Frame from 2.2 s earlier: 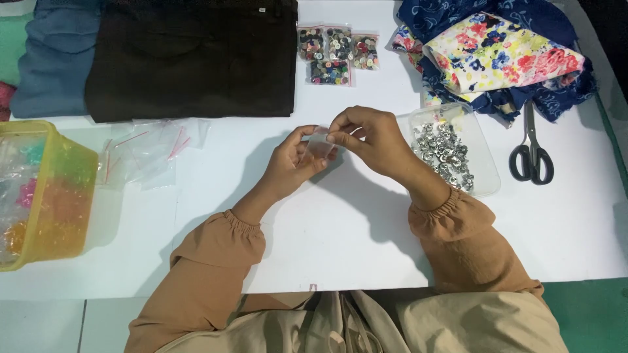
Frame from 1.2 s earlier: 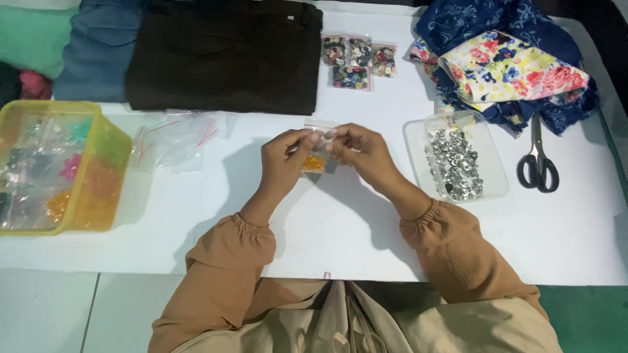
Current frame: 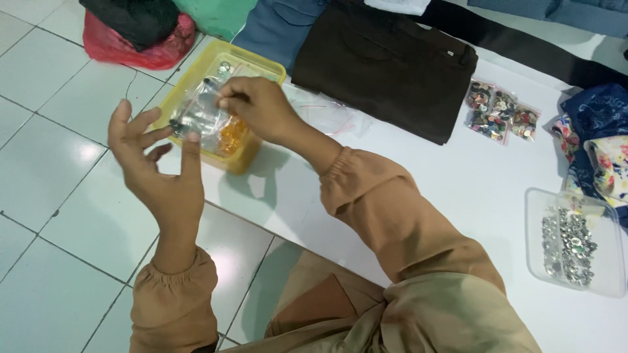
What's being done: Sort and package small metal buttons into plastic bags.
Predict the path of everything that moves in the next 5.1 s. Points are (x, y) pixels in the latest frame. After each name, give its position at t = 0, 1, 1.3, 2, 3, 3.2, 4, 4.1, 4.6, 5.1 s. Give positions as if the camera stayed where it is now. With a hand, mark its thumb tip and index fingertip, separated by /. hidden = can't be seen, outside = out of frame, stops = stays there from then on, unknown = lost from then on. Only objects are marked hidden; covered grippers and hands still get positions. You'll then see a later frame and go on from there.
small zip bag of orange buttons: (232, 127) (233, 142) hidden hidden hidden hidden hidden hidden hidden hidden
left hand: (193, 131)/(128, 105) (221, 141)/(215, 136) (295, 143)/(299, 128) (582, 261)/(590, 253) (561, 212)/(565, 215) (554, 213)/(558, 218) (566, 213)/(566, 219) (565, 211)/(570, 216) (576, 212)/(585, 213) (577, 210)/(591, 210)
right hand: (220, 102)/(220, 108) (236, 131)/(229, 134) (355, 147)/(352, 140) (626, 239)/(620, 227) (593, 231)/(591, 221) (589, 230)/(588, 223) (590, 229)/(589, 226) (591, 230)/(591, 225) (601, 227)/(598, 222) (601, 230)/(595, 222)

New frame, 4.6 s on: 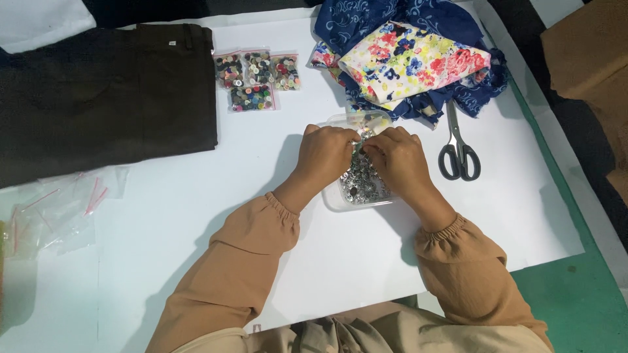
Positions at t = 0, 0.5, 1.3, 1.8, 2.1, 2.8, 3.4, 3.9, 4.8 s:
small metal button: hidden hidden hidden hidden (331, 161) (238, 177) stops
small metal button: hidden hidden hidden (368, 138) (347, 144) (252, 176) (239, 179) (242, 177) (250, 180)
left hand: (347, 145)/(355, 141) (347, 143)/(357, 136) (350, 140)/(358, 133) (351, 143)/(359, 136) (322, 163)/(329, 156) (231, 178)/(233, 172) stops
right hand: (370, 148)/(366, 145) (368, 152)/(360, 149) (365, 154)/(363, 149) (368, 146)/(370, 140) (355, 156)/(350, 142) (256, 177)/(249, 179) (235, 180)/(240, 178) (245, 179)/(244, 177) (254, 184)/(252, 178)

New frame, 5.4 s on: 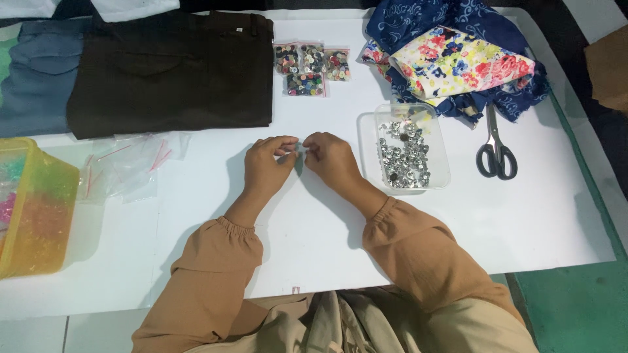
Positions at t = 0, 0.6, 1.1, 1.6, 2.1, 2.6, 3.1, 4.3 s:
left hand: (293, 155)/(295, 144) (296, 149)/(299, 144) (294, 151)/(298, 144) (341, 153)/(349, 146) (390, 154)/(394, 156) (392, 155)/(396, 156) (393, 154)/(397, 156) (406, 143)/(413, 129)
right hand: (313, 153)/(308, 145) (306, 153)/(303, 147) (310, 152)/(305, 147) (396, 127)/(392, 118) (422, 169)/(415, 164) (416, 168)/(416, 163) (415, 166)/(415, 162) (420, 152)/(418, 147)

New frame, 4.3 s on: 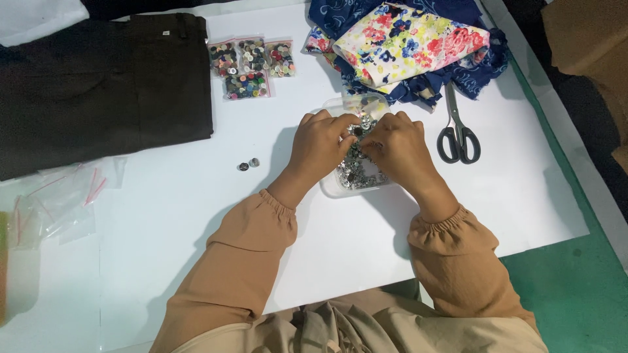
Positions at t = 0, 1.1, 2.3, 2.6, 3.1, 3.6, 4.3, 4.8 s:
small metal button: hidden (355, 117) (237, 167) (239, 164) (241, 169) stops
small metal button: hidden (362, 115) (258, 156) (257, 158) (259, 162) stops
left hand: (353, 140)/(357, 124) (354, 123)/(351, 113) (231, 178)/(229, 168) (231, 174)/(229, 166) (231, 173)/(224, 156) (328, 170)/(330, 162) (342, 151)/(346, 155) (347, 154)/(349, 156)
right hand: (368, 148)/(365, 143) (362, 123)/(358, 118) (257, 163)/(252, 156) (256, 161)/(251, 161) (259, 172)/(250, 162) (376, 124)/(370, 115) (393, 148)/(387, 141) (387, 141)/(386, 138)

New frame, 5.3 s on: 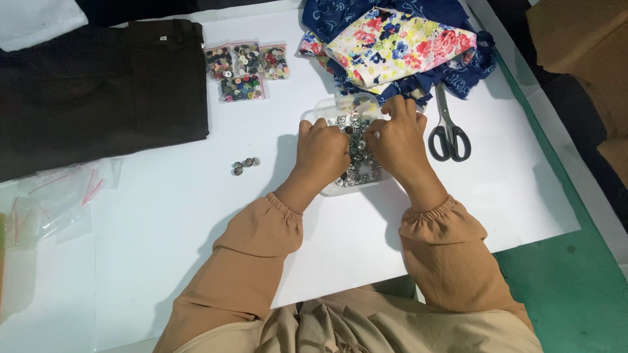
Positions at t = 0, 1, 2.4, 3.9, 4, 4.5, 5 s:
small metal button: hidden (353, 133) (226, 178) (224, 178) (224, 177) (233, 179) (242, 180)
small metal button: hidden (363, 122) (253, 185) (249, 173) (249, 173) (253, 173) (257, 173)
left hand: (340, 154)/(343, 155) (349, 138)/(352, 137) (226, 178)/(226, 175) (226, 179)/(225, 168) (225, 180)/(226, 168) (270, 189)/(285, 185) (339, 133)/(346, 129)
right hand: (372, 138)/(373, 136) (369, 121)/(370, 121) (256, 184)/(255, 183) (258, 170)/(247, 169) (258, 170)/(247, 169) (304, 146)/(286, 141) (375, 122)/(372, 117)

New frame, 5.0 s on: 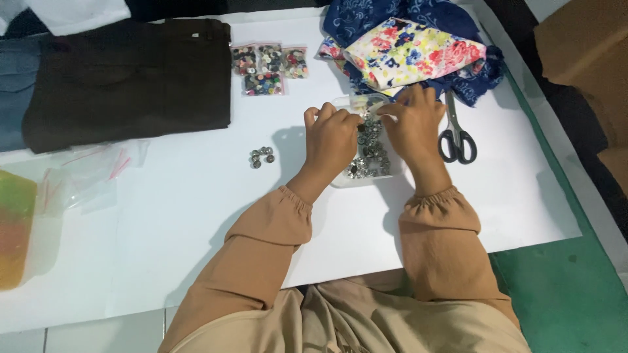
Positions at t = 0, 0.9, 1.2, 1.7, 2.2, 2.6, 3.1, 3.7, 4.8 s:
small metal button: hidden hidden hidden (352, 107) (358, 112) (355, 116) (353, 118) (340, 126) (261, 175)
small metal button: hidden hidden hidden hidden hidden hidden hidden (371, 99) (269, 161)
left hand: (351, 126)/(358, 123) (351, 130)/(353, 137) (349, 129)/(353, 132) (350, 111)/(355, 102) (354, 114)/(359, 109) (352, 115)/(357, 115) (350, 120)/(354, 114) (335, 125)/(342, 124) (260, 175)/(259, 175)
right hand: (385, 120)/(383, 114) (378, 128)/(378, 125) (379, 124)/(380, 121) (383, 98)/(380, 94) (372, 109)/(369, 101) (380, 112)/(374, 107) (372, 122)/(371, 120) (373, 100)/(374, 97) (276, 164)/(272, 161)

